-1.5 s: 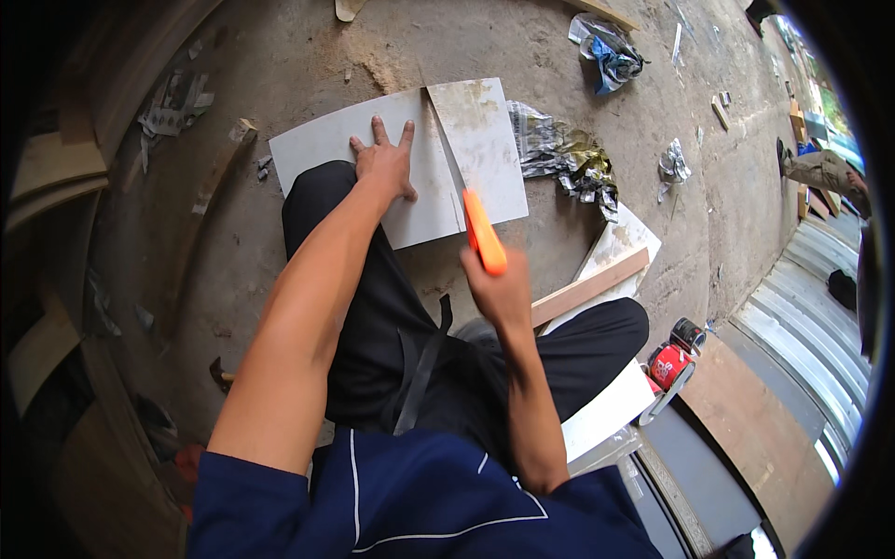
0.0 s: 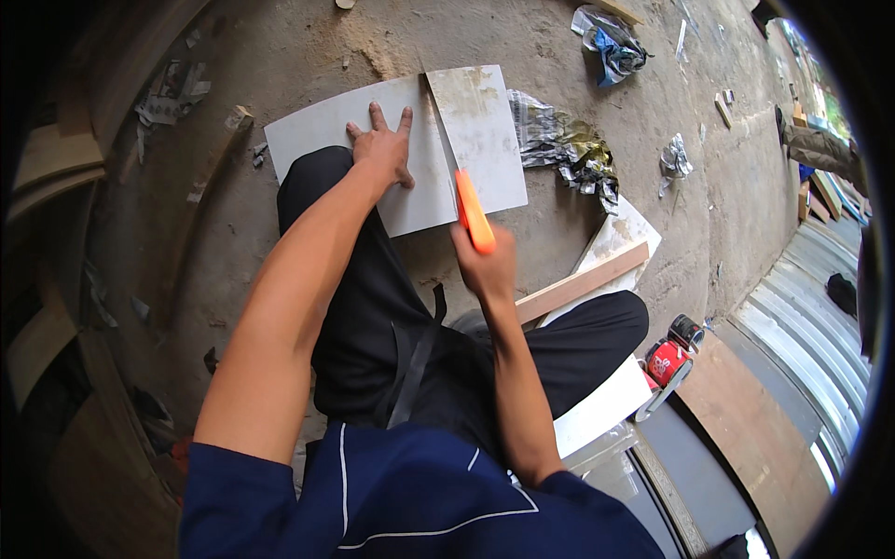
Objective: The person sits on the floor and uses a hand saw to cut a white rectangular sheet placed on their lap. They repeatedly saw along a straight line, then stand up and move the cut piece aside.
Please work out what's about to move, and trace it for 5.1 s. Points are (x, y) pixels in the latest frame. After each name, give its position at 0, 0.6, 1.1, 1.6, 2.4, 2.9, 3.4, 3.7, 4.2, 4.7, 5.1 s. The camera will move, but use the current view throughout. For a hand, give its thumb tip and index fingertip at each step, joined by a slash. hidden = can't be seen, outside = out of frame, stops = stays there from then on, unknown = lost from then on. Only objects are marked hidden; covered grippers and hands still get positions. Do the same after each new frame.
hand saw with orange handle: (460, 173) (456, 126) (458, 165) (463, 218) (439, 158) (452, 234) (454, 228) (445, 162) (455, 202) (469, 223) (465, 201)
stained white rectangular board: (418, 154) (421, 152) (416, 152) (420, 146) (427, 137) (419, 145) (422, 148) (427, 141) (414, 143) (414, 151) (417, 154)
right hand: (455, 225)/(466, 239) (455, 175)/(464, 195) (453, 222)/(463, 238) (460, 271)/(464, 281) (431, 216)/(436, 206) (444, 281)/(449, 270) (445, 271)/(449, 260) (439, 229)/(443, 218) (450, 251)/(455, 249) (461, 265)/(469, 275) (458, 247)/(467, 262)

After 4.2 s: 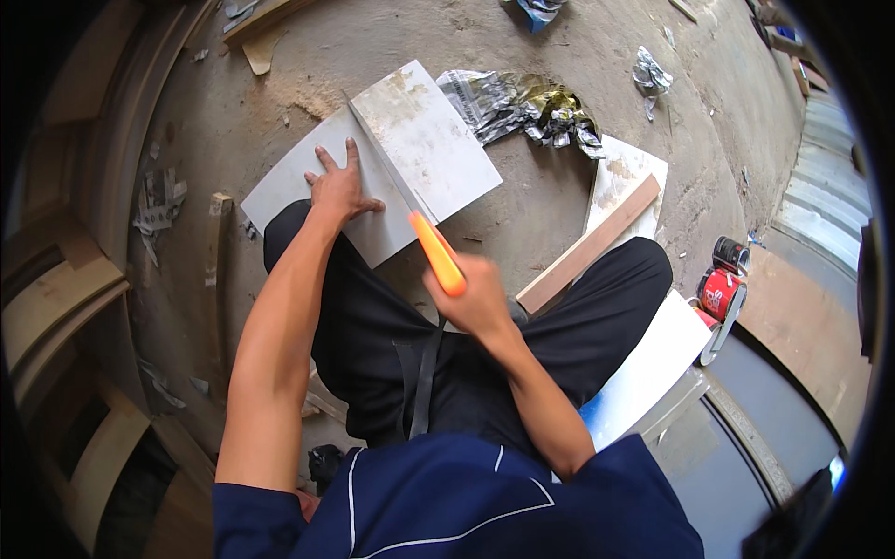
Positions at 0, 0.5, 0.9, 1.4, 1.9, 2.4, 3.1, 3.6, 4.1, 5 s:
hand saw with orange handle: (415, 214) (436, 229) (425, 209) (441, 212) (447, 245) (439, 217) (414, 163) (432, 199) (449, 229) (457, 238)
stained white rectangular board: (376, 165) (379, 172) (382, 175) (391, 180) stops
left hand: (380, 207)/(347, 135) (383, 214)/(354, 140) (389, 212)/(360, 137) (389, 212)/(372, 135) (389, 215)/(368, 138) (390, 209)/(376, 134) (396, 203)/(374, 128) (395, 211)/(368, 136) stops
right hand: (424, 263)/(432, 259) (439, 273)/(453, 279) (432, 257)/(448, 268) (448, 261)/(465, 274) (449, 290)/(462, 303) (444, 261)/(458, 276) (431, 220)/(446, 231) (442, 246)/(457, 257) (455, 275)/(470, 286) (459, 283)/(474, 295)

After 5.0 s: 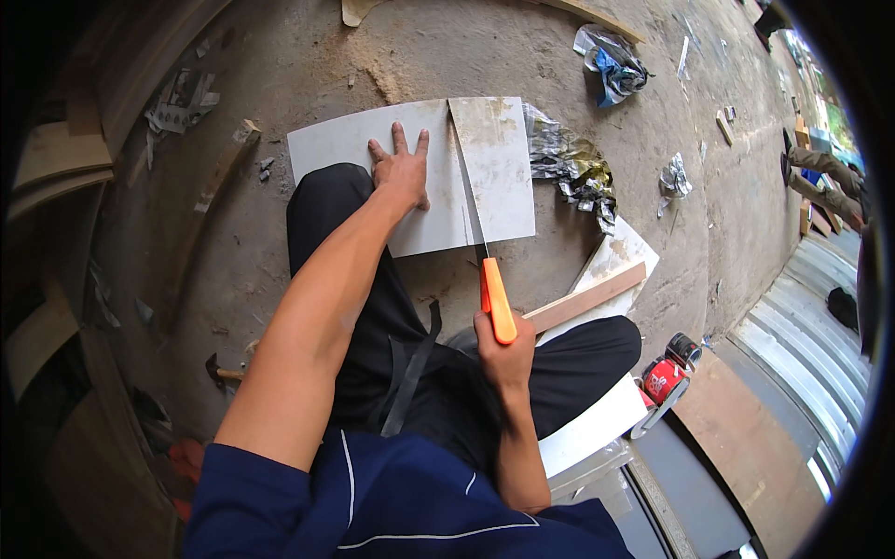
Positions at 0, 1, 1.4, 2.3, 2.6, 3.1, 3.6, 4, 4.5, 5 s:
hand saw with orange handle: (488, 259) (486, 190) (485, 181) (485, 177) (495, 261) (496, 232) (484, 176) (492, 200) (493, 173) (513, 240)
right hand: (477, 298)/(484, 314) (479, 252)/(486, 269) (484, 237)/(490, 253) (482, 240)/(488, 255) (484, 301)/(492, 318) (489, 282)/(495, 297) (479, 235)/(486, 252) (490, 256)/(494, 273) (488, 232)/(493, 249) (509, 291)/(515, 304)

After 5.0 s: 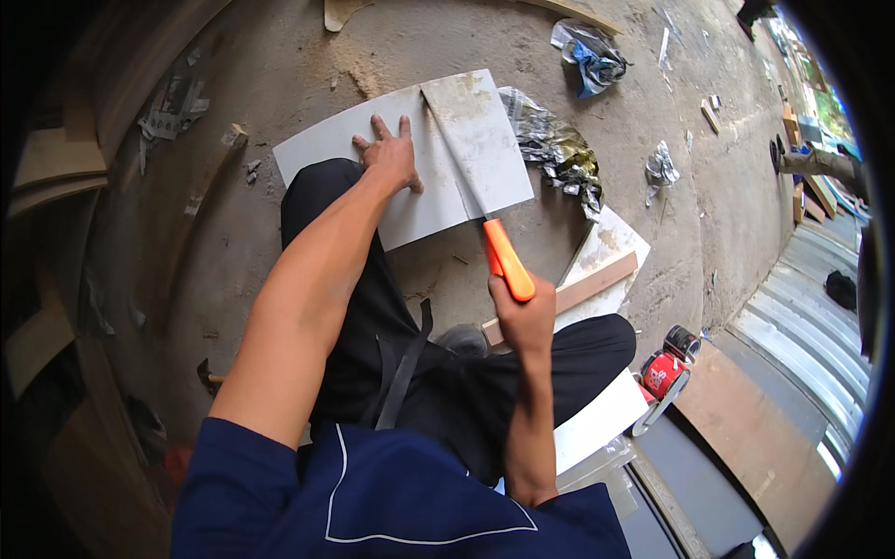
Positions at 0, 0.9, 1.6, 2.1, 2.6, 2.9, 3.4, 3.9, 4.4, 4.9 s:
hand saw with orange handle: (489, 221) (471, 252) (466, 251) (459, 264) (460, 268) (446, 212) (458, 219) (462, 201) stops
stained white rectangular board: (421, 162) (407, 163) (404, 164) (395, 174) (398, 179) (402, 182) (397, 191) (404, 180) stops
left hand: (415, 193)/(401, 117) (403, 129)/(373, 92) (388, 132)/(364, 100) (380, 143)/(356, 107) (396, 156)/(365, 110) (398, 161)/(368, 115) (404, 165)/(370, 120) (404, 157)/(373, 111) (411, 162)/(377, 114) (412, 162)/(381, 114)
right hand: (488, 272)/(495, 287) (465, 301)/(472, 312) (465, 303)/(474, 312) (457, 316)/(467, 327) (458, 319)/(466, 326) (447, 267)/(459, 278) (457, 265)/(467, 281) (465, 251)/(471, 260) stops

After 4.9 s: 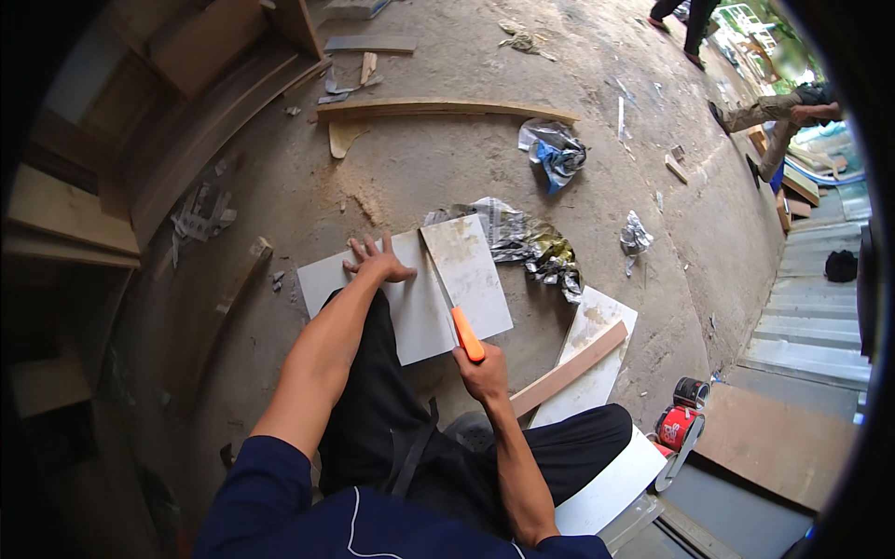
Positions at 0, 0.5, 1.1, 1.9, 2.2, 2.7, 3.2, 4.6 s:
hand saw with orange handle: (456, 307) (448, 292) (452, 302) (463, 311) (459, 308) (458, 315) (461, 329) (443, 302)
left hand: (414, 276)/(384, 235) (417, 274)/(389, 235) (405, 251)/(381, 239) (402, 225)/(398, 236) (404, 221)/(398, 231) (404, 228)/(401, 249) (401, 229)/(398, 250) (400, 223)/(393, 245)
right hand: (459, 347)/(466, 356) (455, 334)/(464, 346) (457, 344)/(467, 357) (463, 354)/(468, 366) (461, 348)/(469, 359) (457, 361)/(466, 374) (460, 361)/(468, 373) (448, 356)/(452, 358)

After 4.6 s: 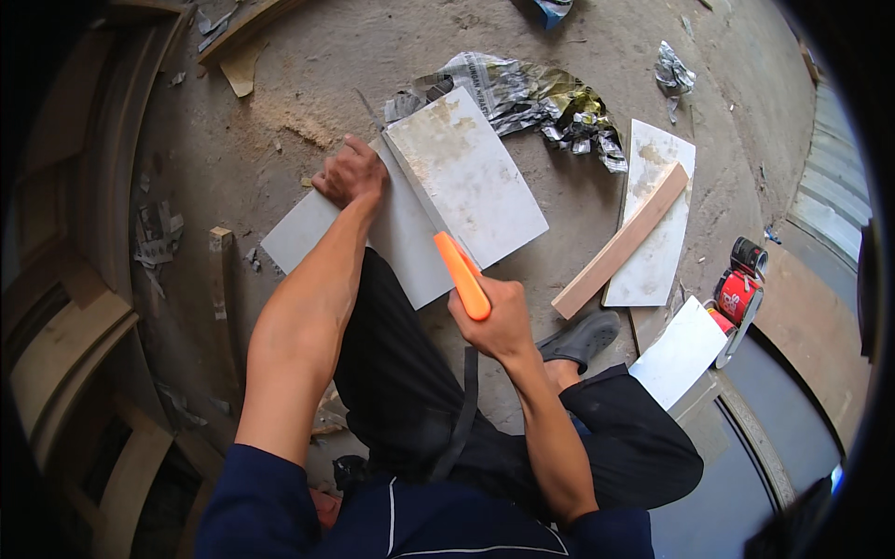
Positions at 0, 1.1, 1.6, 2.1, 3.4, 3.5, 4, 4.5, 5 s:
hand saw with orange handle: (441, 235) (468, 233) (458, 218) (478, 256) (503, 299) (496, 285) (464, 226) (446, 196) (446, 201)
left hand: (352, 134)/(358, 159) (363, 131)/(371, 155) (362, 129)/(373, 152) (361, 131)/(373, 155) (360, 131)/(372, 155) (361, 131)/(373, 155) (367, 130)/(376, 156) (364, 118)/(368, 141) (363, 120)/(364, 138)
right hand: (467, 308)/(473, 309) (485, 298)/(497, 311) (474, 278)/(487, 290) (487, 310)/(498, 317) (503, 334)/(511, 340) (503, 335)/(511, 341) (475, 285)/(487, 296) (469, 243)/(481, 252) (462, 255)/(475, 259)

